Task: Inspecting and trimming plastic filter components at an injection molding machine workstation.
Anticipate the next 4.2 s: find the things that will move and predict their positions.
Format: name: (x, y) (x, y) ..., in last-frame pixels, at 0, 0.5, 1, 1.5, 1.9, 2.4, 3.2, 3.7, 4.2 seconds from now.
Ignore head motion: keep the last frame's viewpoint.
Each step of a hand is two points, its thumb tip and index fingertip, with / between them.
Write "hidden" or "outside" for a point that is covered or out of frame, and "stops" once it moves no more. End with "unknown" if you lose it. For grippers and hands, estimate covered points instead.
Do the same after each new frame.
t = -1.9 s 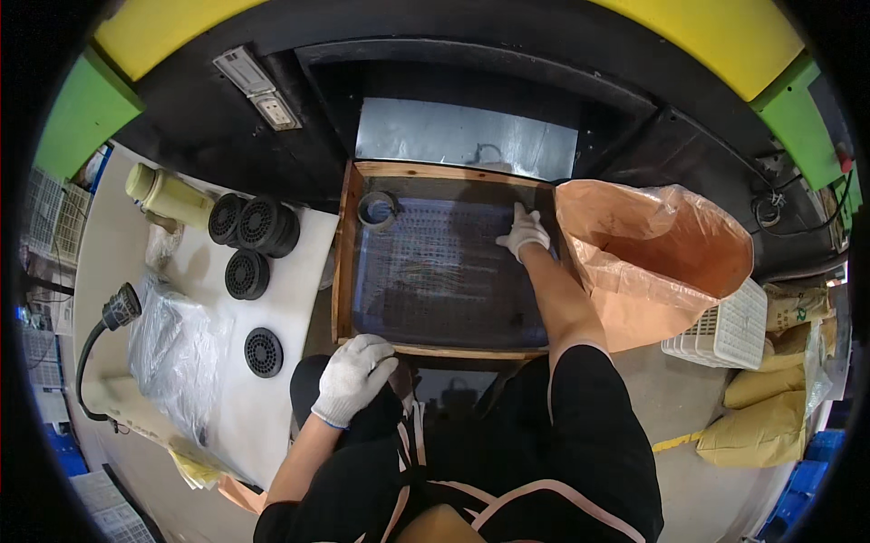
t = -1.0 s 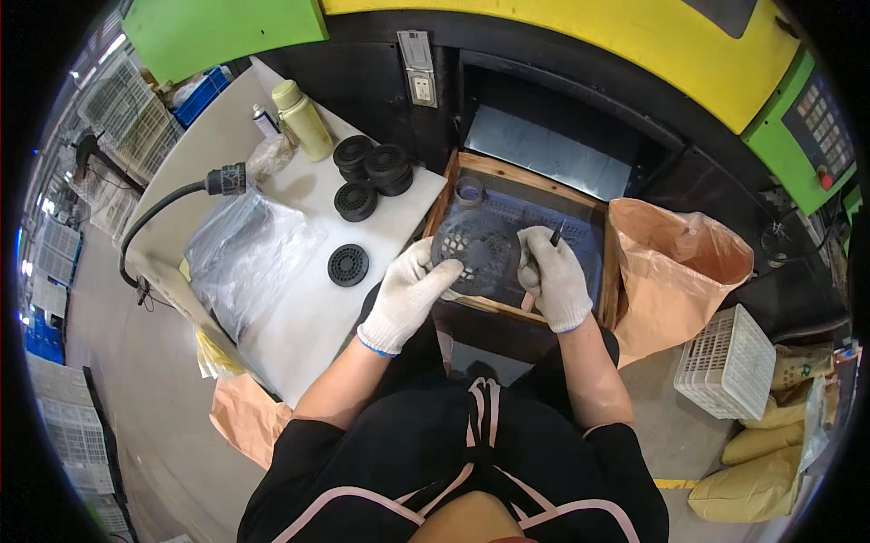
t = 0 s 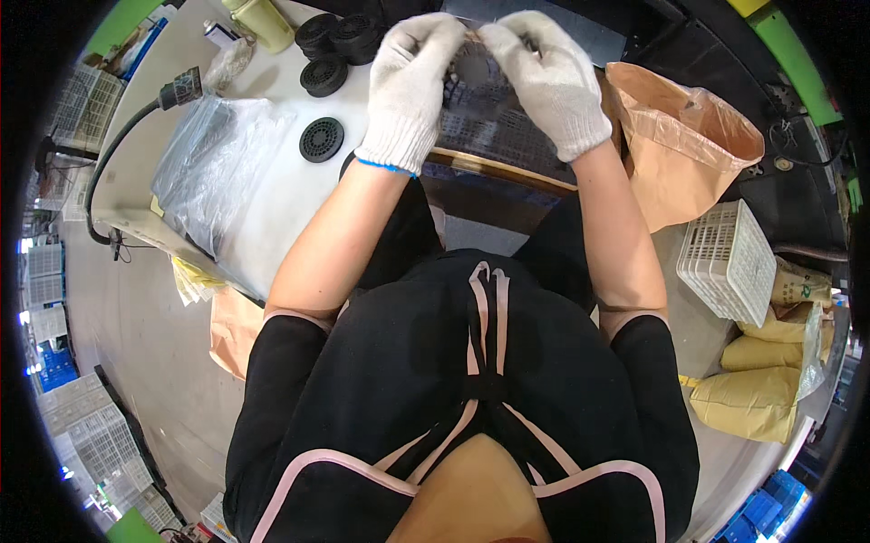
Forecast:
black round plastic filter disc: (473, 71) (462, 99) (464, 124) (444, 105) (433, 99) (439, 61) (448, 139) (326, 141) (321, 143)
small pink-handled trimming knife: (530, 45) (512, 52) (526, 74) (564, 67) (526, 92) (536, 87) (491, 97) (513, 228) (553, 131)
left hand: (458, 29)/(466, 31) (446, 34)/(462, 46) (450, 60)/(459, 64) (431, 104)/(433, 94) (401, 89)/(413, 77) (408, 93)/(416, 74) (426, 96)/(442, 104) (328, 130)/(308, 118) (434, 155)/(424, 150)
right hand: (483, 42)/(485, 43) (466, 70)/(469, 62) (491, 56)/(462, 77) (516, 62)/(506, 72) (476, 100)/(480, 106) (491, 85)/(486, 99) (465, 87)/(453, 112) (505, 188)/(491, 195) (542, 135)/(539, 141)

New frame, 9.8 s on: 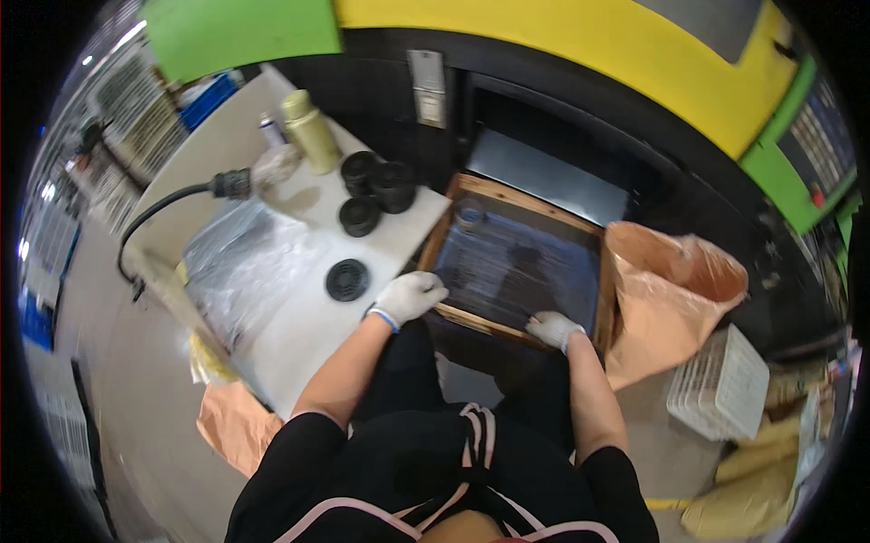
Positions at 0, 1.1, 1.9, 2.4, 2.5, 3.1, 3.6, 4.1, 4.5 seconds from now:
black round plastic filter disc: hidden (484, 285) (484, 285) (484, 285) (484, 285) (478, 288) (472, 273) (479, 284) (465, 284)
small pink-handled trimming knife: (536, 320) (529, 320) (519, 300) (532, 264) (524, 268) (482, 292) (497, 260) (553, 263) (532, 285)
left hand: (444, 293)/(439, 291) (443, 297)/(437, 293) (447, 298)/(443, 290) (443, 299)/(439, 292) (442, 299)/(439, 292) (447, 298)/(443, 291) (445, 291)/(442, 287) (458, 283)/(464, 278) (416, 265)/(440, 271)
right hand: (528, 325)/(536, 329) (524, 327)/(531, 326) (522, 310)/(527, 306) (524, 271)/(527, 273) (567, 251)/(564, 257) (473, 302)/(492, 284) (484, 268)/(490, 270) (529, 259)/(508, 272) (503, 287)/(495, 293)

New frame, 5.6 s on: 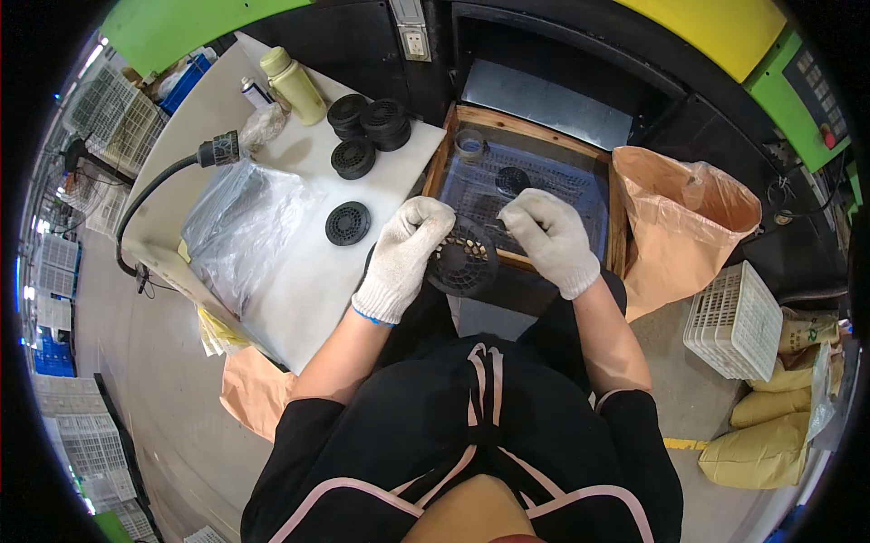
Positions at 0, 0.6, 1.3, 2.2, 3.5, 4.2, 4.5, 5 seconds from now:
black round plastic filter disc: (459, 258) (463, 252) (463, 261) (468, 274) (459, 260) (351, 223) stops
small pink-handled trimming knife: (503, 223) (505, 242) (499, 227) (504, 232) (494, 222) (519, 226) (526, 207) (503, 195)
left hand: (446, 218)/(449, 219) (438, 200)/(445, 207) (455, 215)/(457, 220) (459, 215)/(466, 224) (444, 214)/(455, 220) (358, 210)/(345, 189) (445, 232)/(445, 225) (448, 218)/(445, 215)
right hand: (506, 217)/(507, 220) (503, 232)/(504, 240) (500, 218)/(506, 229) (472, 233)/(467, 248) (481, 212)/(468, 230) (507, 225)/(505, 236) (517, 212)/(528, 215) (502, 199)/(517, 186)

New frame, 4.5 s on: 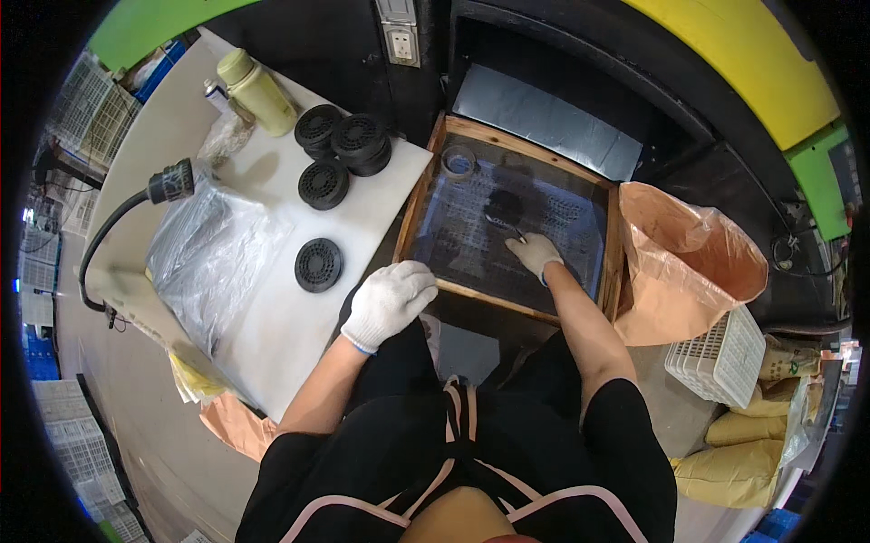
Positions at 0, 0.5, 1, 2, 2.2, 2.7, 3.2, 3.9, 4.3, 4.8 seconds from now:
black round plastic filter disc: (504, 208) (504, 210) (495, 285) (497, 364) (491, 347) (488, 325) (481, 331) (464, 322) (456, 338) (448, 373)
small pink-handled trimming knife: (518, 236) (492, 219) (558, 252) (594, 327) (582, 317) (575, 304) (571, 305) (553, 321) (541, 313) (526, 345)
left hand: (429, 287)/(429, 278) (433, 269)/(430, 263) (418, 261)/(423, 257) (467, 373)/(478, 322) (467, 364)/(476, 314) (465, 347)/(475, 311) (447, 333)/(459, 296) (437, 331)/(444, 298) (446, 344)/(451, 313) (434, 326)/(439, 307)
right hand: (508, 243)/(518, 244) (492, 224)/(509, 209) (535, 257)/(524, 259) (565, 329)/(540, 320) (544, 320)/(533, 318) (537, 303)/(526, 300) (533, 308)/(521, 306) (519, 321)/(507, 316) (493, 327)/(491, 317) (487, 348)/(496, 334)

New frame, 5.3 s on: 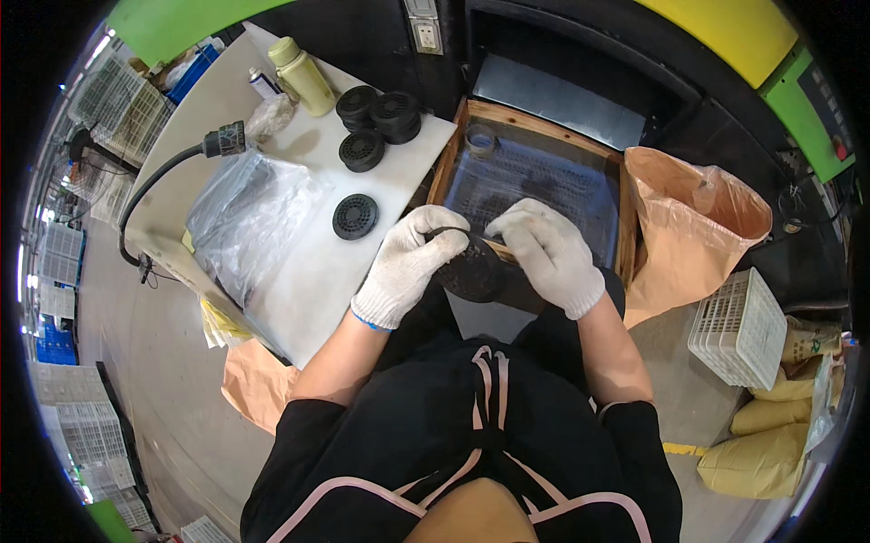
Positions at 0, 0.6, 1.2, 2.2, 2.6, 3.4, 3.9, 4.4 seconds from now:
black round plastic filter disc: (466, 265) (444, 236) (477, 232) (473, 268) (439, 229) (364, 211) (355, 214) (355, 214)
small pink-handled trimming knife: (495, 238) (510, 225) (522, 215) (500, 224) (513, 248) (557, 240) (525, 246) (528, 256)
left hand: (460, 241)/(463, 232) (428, 202)/(435, 200) (451, 202)/(462, 214) (456, 217)/(464, 221) (425, 202)/(427, 202) (374, 234)/(368, 192) (464, 259)/(462, 241) (465, 269)/(459, 258)
right hand: (506, 238)/(503, 232) (512, 242)/(517, 258) (497, 211)/(495, 222) (478, 219)/(475, 243) (501, 212)/(493, 226) (542, 236)/(536, 241) (525, 250)/(525, 247) (528, 264)/(527, 251)

